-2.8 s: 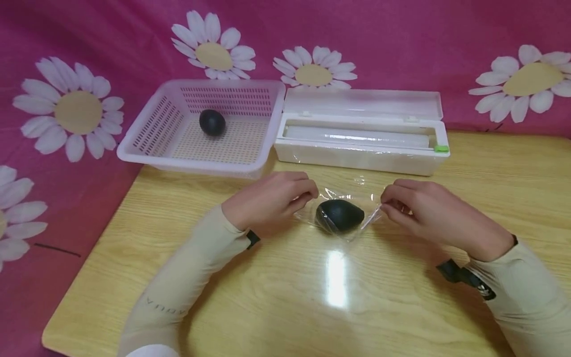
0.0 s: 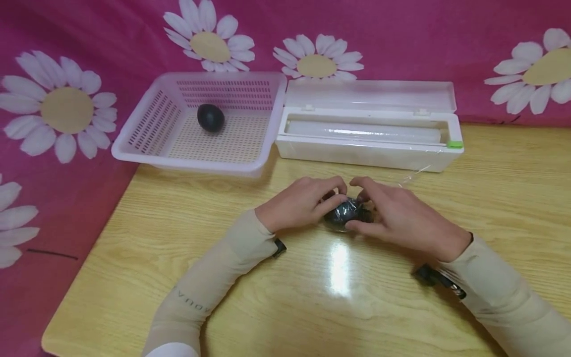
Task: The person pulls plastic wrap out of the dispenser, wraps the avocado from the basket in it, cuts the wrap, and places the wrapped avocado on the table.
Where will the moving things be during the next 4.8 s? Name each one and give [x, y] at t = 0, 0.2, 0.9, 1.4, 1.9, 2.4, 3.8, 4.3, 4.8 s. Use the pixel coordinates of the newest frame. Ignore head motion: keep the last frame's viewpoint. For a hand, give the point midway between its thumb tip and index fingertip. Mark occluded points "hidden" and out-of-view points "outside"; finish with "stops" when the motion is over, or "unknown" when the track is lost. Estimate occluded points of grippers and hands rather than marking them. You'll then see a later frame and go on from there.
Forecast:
dark avocado: [346, 213] [346, 213] [347, 204] [346, 200] [346, 199] [346, 199] [349, 199] [350, 198] [350, 195]
sheet of clear plastic wrap: [352, 200] [351, 201] [351, 190] [349, 184] [349, 183] [349, 183] [355, 187] [357, 182] [359, 181]
left hand: [346, 198] [344, 197] [348, 194] [332, 194] [324, 189] [324, 193] [354, 199] [353, 199] [355, 193]
right hand: [347, 205] [347, 212] [354, 204] [357, 197] [358, 196] [358, 197] [363, 197] [370, 196] [373, 193]

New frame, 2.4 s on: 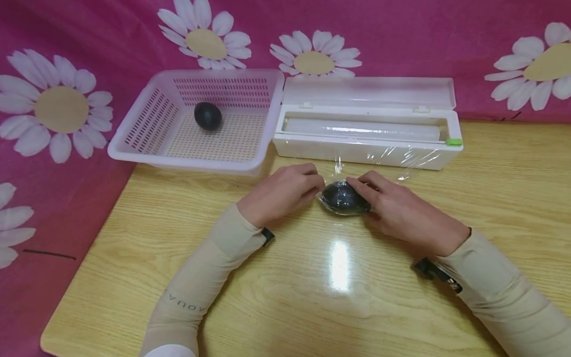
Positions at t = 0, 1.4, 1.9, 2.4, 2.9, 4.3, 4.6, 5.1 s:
sheet of clear plastic wrap: [347, 181] [352, 185] [354, 181] [356, 179] [357, 179] [360, 178] stops
left hand: [322, 192] [352, 197] [351, 198] [354, 192] [354, 187] [351, 188] [351, 180] [344, 171]
right hand: [357, 195] [362, 195] [369, 194] [371, 192] [373, 191] [384, 185] [407, 168] [437, 144]

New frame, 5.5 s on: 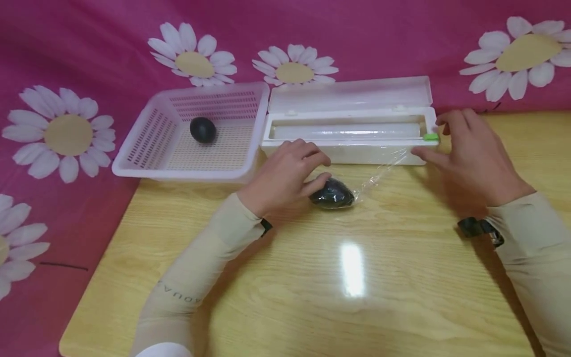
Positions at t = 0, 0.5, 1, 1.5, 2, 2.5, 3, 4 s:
left hand: [329, 170] [330, 170] [342, 168] [376, 154] [413, 133] [434, 140] [426, 139] [403, 139]

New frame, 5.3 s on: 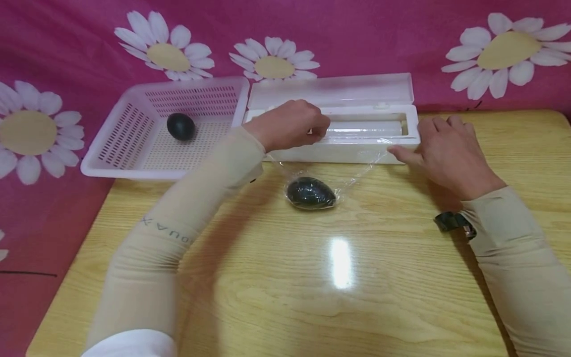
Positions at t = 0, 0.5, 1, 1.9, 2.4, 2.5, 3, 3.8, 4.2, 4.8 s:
dark avocado: [310, 193] [310, 193] [310, 193] [310, 193] [310, 193] [310, 193] [310, 193] [310, 193] [306, 209] [305, 207]
left hand: [318, 139] [291, 140] [280, 136] [267, 135] [257, 131] [255, 131] [256, 136] [286, 202] [294, 201] [292, 199]
right hand: [407, 147] [407, 148] [407, 147] [408, 147] [408, 147] [408, 147] [407, 148] [406, 163] [399, 165] [337, 194]

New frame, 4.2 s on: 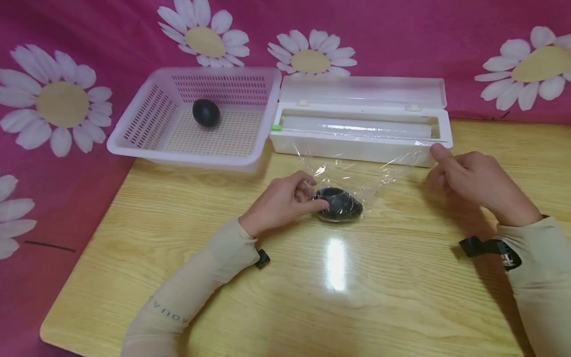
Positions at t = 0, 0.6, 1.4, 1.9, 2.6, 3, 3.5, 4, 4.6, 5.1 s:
dark avocado: [337, 204] [335, 202] [337, 202] [340, 205] [343, 201] stops
sheet of clear plastic wrap: [344, 181] [343, 180] [341, 184] [339, 198] [340, 199] [339, 198] [338, 200] [339, 201] [344, 206] [346, 207]
left hand: [323, 195] [322, 194] [326, 186] [338, 194] [341, 198] [338, 187] [338, 189] [341, 192] [348, 208] [348, 206]
right hand: [428, 167] [366, 191] [361, 201] [356, 209] [344, 204] [341, 206] [341, 205] [342, 205] [340, 206] [358, 190]

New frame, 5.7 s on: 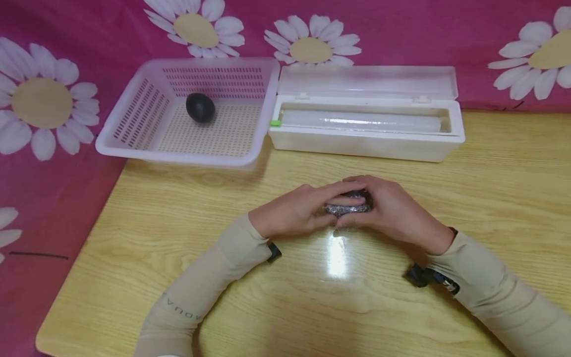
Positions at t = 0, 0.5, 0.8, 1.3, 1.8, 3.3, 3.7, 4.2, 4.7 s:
dark avocado: [348, 202] [348, 202] [345, 203] [344, 205] [345, 200] [346, 187] stops
sheet of clear plastic wrap: [345, 207] [345, 204] [342, 205] [343, 207] [343, 203] [345, 187] [345, 185] stops
left hand: [352, 203] [349, 202] [345, 205] [345, 200] [342, 199] [339, 185] [345, 186] [346, 189] [343, 184]
right hand: [339, 202] [340, 207] [349, 193] [353, 197] [352, 198] [352, 191] [350, 189] [350, 182] [353, 183]

